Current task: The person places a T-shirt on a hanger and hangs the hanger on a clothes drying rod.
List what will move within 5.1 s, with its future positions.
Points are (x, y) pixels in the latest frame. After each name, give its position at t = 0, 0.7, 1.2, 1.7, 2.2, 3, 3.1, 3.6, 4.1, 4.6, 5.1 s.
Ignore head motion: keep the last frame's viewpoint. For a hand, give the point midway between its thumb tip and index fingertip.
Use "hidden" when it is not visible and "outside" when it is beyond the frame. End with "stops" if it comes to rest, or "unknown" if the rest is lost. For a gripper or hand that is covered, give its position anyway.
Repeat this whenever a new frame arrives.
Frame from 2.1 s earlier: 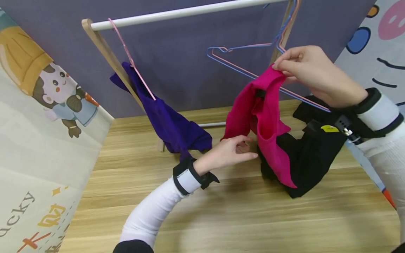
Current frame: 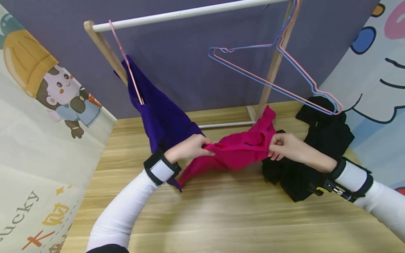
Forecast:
magenta T-shirt: hidden (232, 159) (224, 160) (217, 154) (227, 161) (231, 167) stops
blue wire hanger: (277, 67) (277, 67) (277, 67) (277, 67) (277, 67) (277, 67) (277, 67) (277, 67) (272, 66) (270, 68) (263, 76)

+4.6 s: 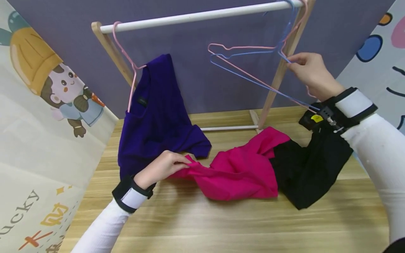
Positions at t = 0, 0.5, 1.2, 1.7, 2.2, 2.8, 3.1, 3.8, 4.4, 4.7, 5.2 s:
blue wire hanger: (277, 72) (270, 80) (281, 128) (283, 132) (272, 143) (270, 147) (264, 148) (236, 149) (232, 148) (228, 147) (221, 148)
left hand: (191, 169) (192, 166) (190, 160) (192, 160) (197, 164) (205, 165) (210, 161) (226, 146) (231, 143) (229, 143) (221, 144)
right hand: (290, 60) (284, 68) (297, 116) (297, 124) (283, 130) (276, 135) (270, 136) (242, 147) (237, 146) (240, 145) (254, 176)

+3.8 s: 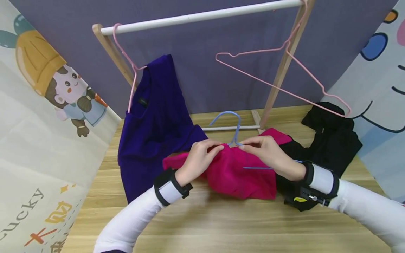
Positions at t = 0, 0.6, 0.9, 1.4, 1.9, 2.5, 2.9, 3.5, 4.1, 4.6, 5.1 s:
magenta T-shirt: (235, 172) (235, 171) (234, 170) (231, 168) (232, 168) (230, 169) (227, 168) (228, 167) (232, 167) stops
blue wire hanger: (235, 150) (231, 148) (227, 147) (221, 148) (215, 149) (212, 151) (207, 150) (198, 153) (204, 157) (213, 157) (215, 155)
left hand: (225, 146) (231, 143) (228, 144) (221, 144) (214, 147) (209, 151) (205, 149) (195, 155) (203, 159) (213, 157) (213, 155)
right hand: (241, 147) (236, 146) (240, 145) (253, 176) (258, 174) (253, 185) (254, 190) (280, 169) (276, 159) (260, 163) (264, 165)

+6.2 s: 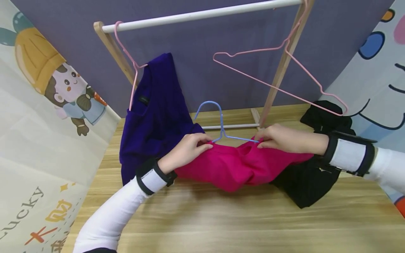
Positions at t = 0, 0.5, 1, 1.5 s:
magenta T-shirt: (235, 164) (239, 166) (238, 154) (224, 129)
blue wire hanger: (223, 139) (226, 132) (221, 110) (200, 68)
left hand: (216, 145) (214, 129) (205, 109) (186, 127)
right hand: (260, 150) (266, 164) (250, 149) (215, 109)

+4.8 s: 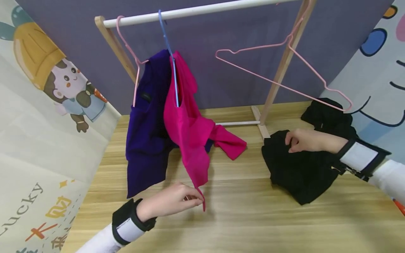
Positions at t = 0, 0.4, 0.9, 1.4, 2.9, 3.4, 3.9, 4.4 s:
black T-shirt: (307, 162) (312, 161) (311, 160) (307, 155) (260, 161) (263, 171) (265, 171) (267, 173)
left hand: (203, 207) (227, 203) (229, 188) (223, 177) (231, 159) (224, 165) (235, 174) (239, 170)
right hand: (292, 148) (314, 157) (307, 168) (294, 164) (262, 148) (262, 159) (235, 142) (237, 160)

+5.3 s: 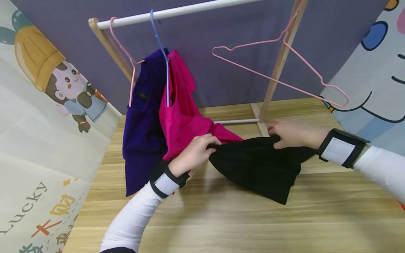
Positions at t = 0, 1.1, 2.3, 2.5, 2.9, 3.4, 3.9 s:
black T-shirt: (261, 163) (249, 158) (261, 160) (260, 160) (263, 161) (263, 164) (262, 165)
left hand: (220, 148) (199, 139) (220, 149) (218, 142) (223, 141) (225, 145) (223, 149)
right hand: (274, 142) (281, 138) (313, 132) (309, 140) (310, 94) (304, 56) (294, 53)

